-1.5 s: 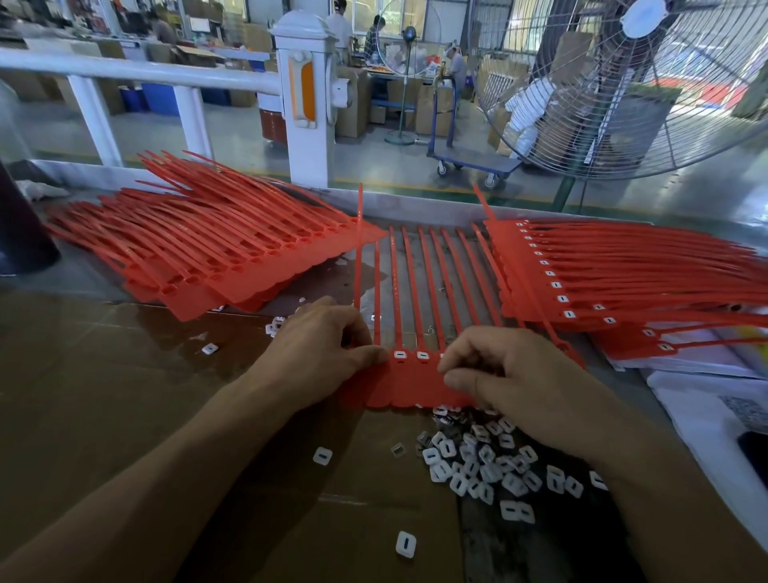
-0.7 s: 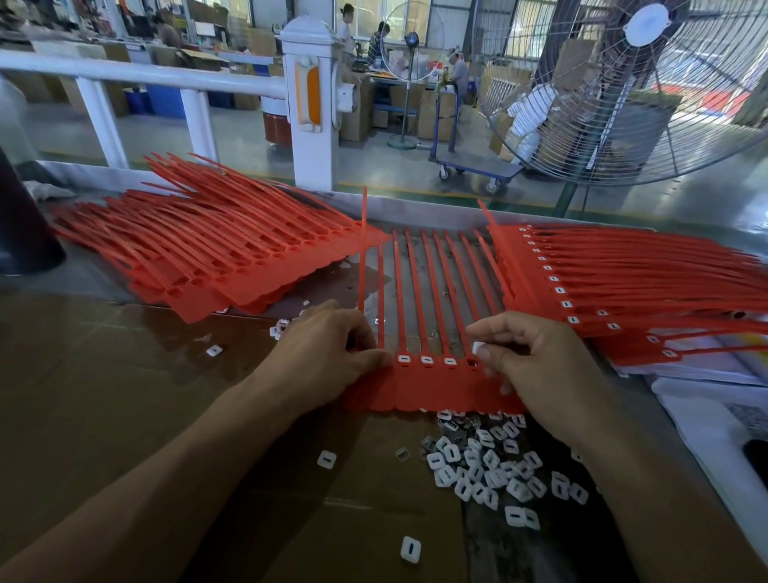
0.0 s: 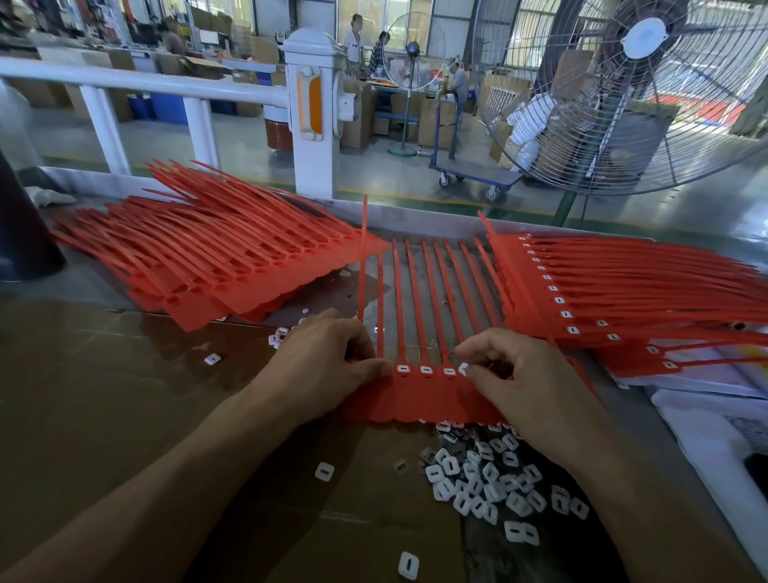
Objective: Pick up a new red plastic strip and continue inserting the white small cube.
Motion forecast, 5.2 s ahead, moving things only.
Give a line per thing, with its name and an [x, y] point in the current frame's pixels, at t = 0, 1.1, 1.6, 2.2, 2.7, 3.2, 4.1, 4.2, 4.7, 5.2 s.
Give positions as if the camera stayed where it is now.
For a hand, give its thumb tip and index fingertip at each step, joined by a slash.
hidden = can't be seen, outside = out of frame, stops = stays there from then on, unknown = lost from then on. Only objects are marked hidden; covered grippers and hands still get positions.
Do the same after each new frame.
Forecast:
right hand: [465, 366]/[451, 352] [473, 367]/[466, 360] [473, 368]/[461, 353] [478, 371]/[459, 366] [473, 375]/[468, 379] [487, 368]/[463, 360] [463, 371]/[453, 365] [464, 369]/[455, 364] [468, 373]/[460, 369] [483, 372]/[466, 365]

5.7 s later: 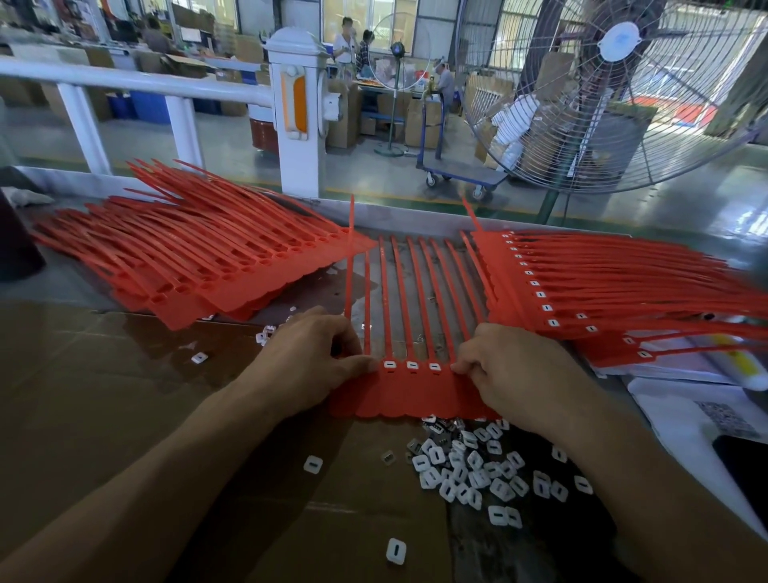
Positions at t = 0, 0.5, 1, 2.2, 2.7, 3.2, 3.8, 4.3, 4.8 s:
small white slotted insert: hidden hidden hidden hidden [469, 397] [485, 353] [495, 348] [484, 363] [480, 369]
left hand: [380, 363]/[358, 355] [380, 360]/[358, 356] [377, 356]/[358, 355] [379, 353]/[372, 348] stops
right hand: [469, 355]/[444, 360] [471, 359]/[450, 366] [470, 369]/[450, 361] [461, 442]/[460, 432] [468, 391]/[465, 394] [477, 364]/[470, 341] [493, 343]/[492, 344] [481, 365]/[475, 356] [480, 361]/[468, 354]

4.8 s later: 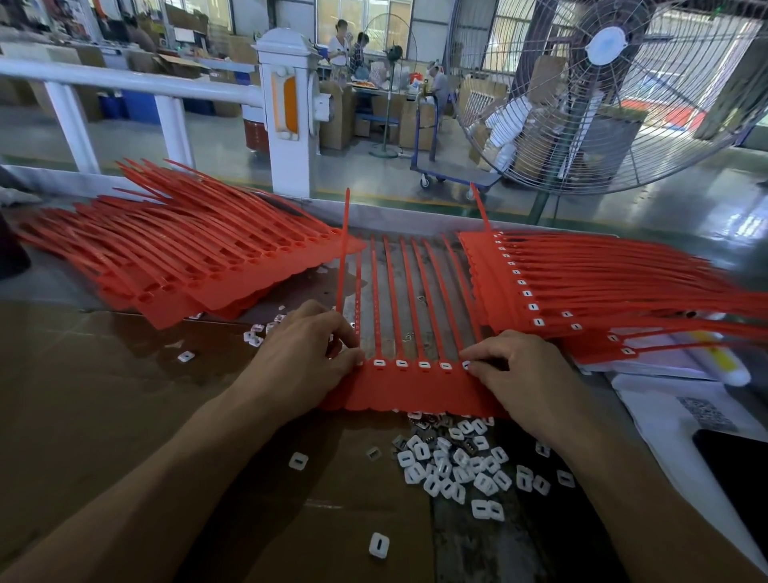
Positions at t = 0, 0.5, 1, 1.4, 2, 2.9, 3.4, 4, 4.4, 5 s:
small white slotted insert: hidden hidden hidden hidden hidden [460, 411] [489, 348] [499, 351] [498, 352] [501, 344]
right hand: [467, 357]/[456, 350] [484, 361]/[462, 359] [480, 365]/[459, 359] [485, 364]/[458, 363] [451, 438]/[455, 427] [454, 414]/[463, 405] [485, 348]/[482, 342] [502, 340]/[501, 348] [503, 346]/[492, 340] [501, 345]/[494, 337]

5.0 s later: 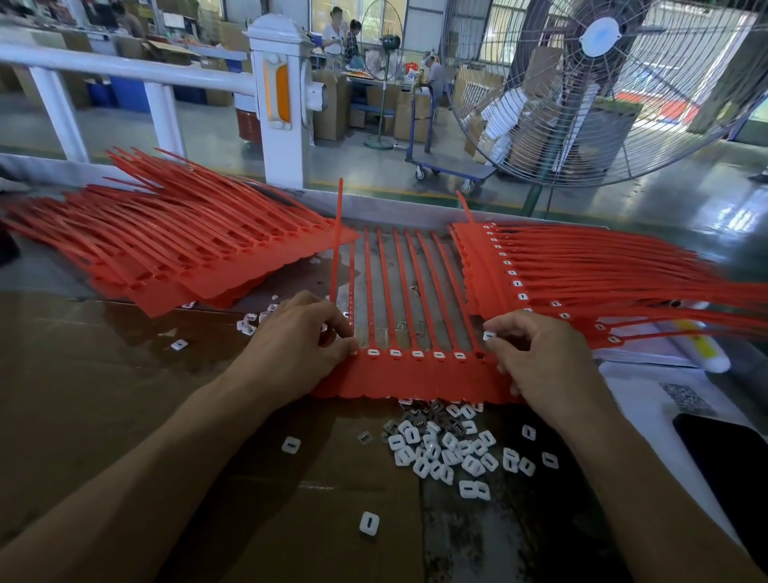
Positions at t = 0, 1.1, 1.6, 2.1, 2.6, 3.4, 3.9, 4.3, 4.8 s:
small white slotted insert: [488, 335] [474, 355] [474, 356] hidden hidden hidden [476, 360] stops
small white slotted insert: hidden hidden hidden hidden [410, 435] [408, 429] [473, 337] [493, 337] [499, 348]
right hand: [488, 336]/[482, 329] [475, 355]/[465, 343] [488, 355]/[467, 348] [495, 351]/[464, 350] [446, 366]/[432, 358] [408, 428]/[413, 423] [470, 335]/[465, 321] [497, 329]/[487, 331] [497, 348]/[488, 337]

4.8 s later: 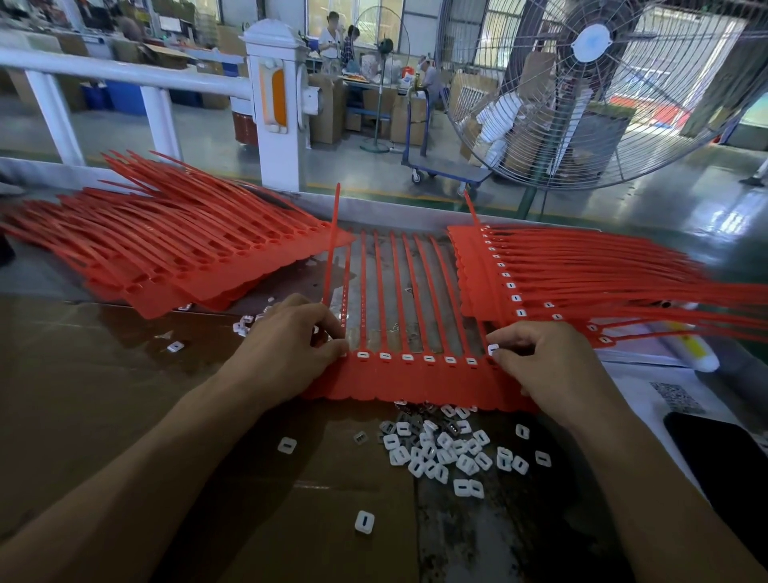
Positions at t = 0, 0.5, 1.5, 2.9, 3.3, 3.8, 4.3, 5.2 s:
small white slotted insert: hidden hidden hidden hidden hidden [420, 420] [434, 375] [499, 329]
right hand: [492, 348]/[482, 338] [492, 353]/[480, 343] [503, 364]/[481, 356] [429, 429]/[424, 419] [426, 427]/[425, 417] [421, 421]/[424, 420] [436, 368]/[438, 376] [501, 331]/[500, 330]

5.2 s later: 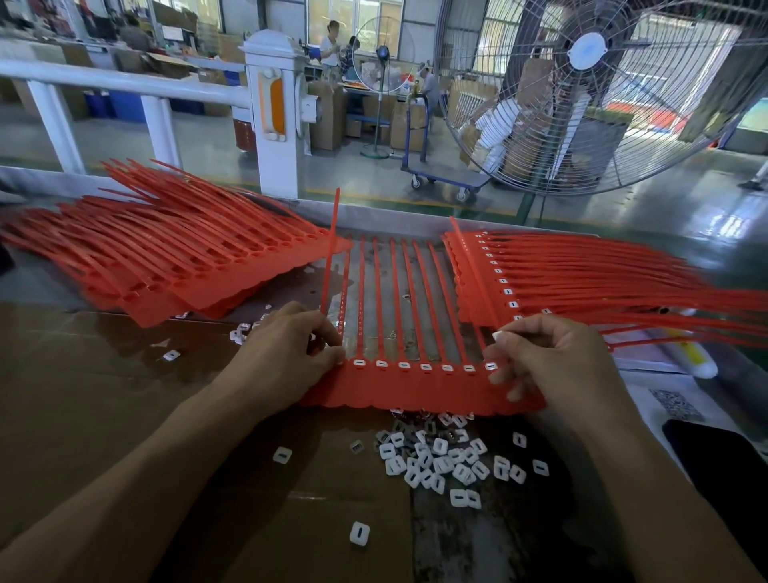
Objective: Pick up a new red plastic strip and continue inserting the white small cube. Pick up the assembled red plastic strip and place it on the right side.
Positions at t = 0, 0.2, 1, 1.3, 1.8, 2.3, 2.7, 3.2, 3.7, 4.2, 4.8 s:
red plastic seal strip: [404, 369] [407, 370] [407, 369] [407, 369] [406, 371] [407, 371] [407, 370] [404, 363] [414, 348] [425, 342] [423, 328]
small white slotted insert: [426, 367] [426, 367] [426, 367] [426, 367] [426, 367] [426, 367] [426, 367] [420, 362] [427, 348] [438, 343] [435, 331]
small white slotted insert: [448, 368] [448, 368] [448, 368] [448, 368] [448, 368] [448, 368] [448, 368] [442, 363] [450, 345] [461, 343] [458, 337]
small white slotted insert: [469, 368] [469, 368] [469, 368] [469, 368] [469, 368] [469, 368] [469, 368] [463, 361] [472, 340] [484, 339] [482, 343]
small white slotted insert: [491, 365] [491, 365] [491, 365] [491, 365] [491, 365] [491, 365] [491, 365] [484, 354] [494, 332] [508, 333] [526, 315]
small white slotted insert: [497, 335] [519, 342] [511, 366] [510, 369] hidden hidden hidden hidden hidden hidden hidden
left hand: [346, 348]/[342, 341] [347, 349]/[342, 342] [347, 348]/[343, 342] [347, 349]/[343, 342] [346, 350]/[343, 343] [347, 351]/[343, 342] [346, 346]/[324, 327] [343, 329]/[312, 332] [344, 311]/[345, 292] [346, 308]/[351, 289] [333, 294]/[343, 273]
right hand: [499, 336]/[498, 336] [523, 336]/[519, 344] [509, 351]/[515, 370] [506, 359]/[514, 367] [505, 353]/[507, 368] [506, 357]/[507, 377] [503, 340]/[500, 352] [500, 333]/[492, 338] [509, 320]/[503, 318] [502, 331]/[501, 314] [493, 343]/[485, 319]

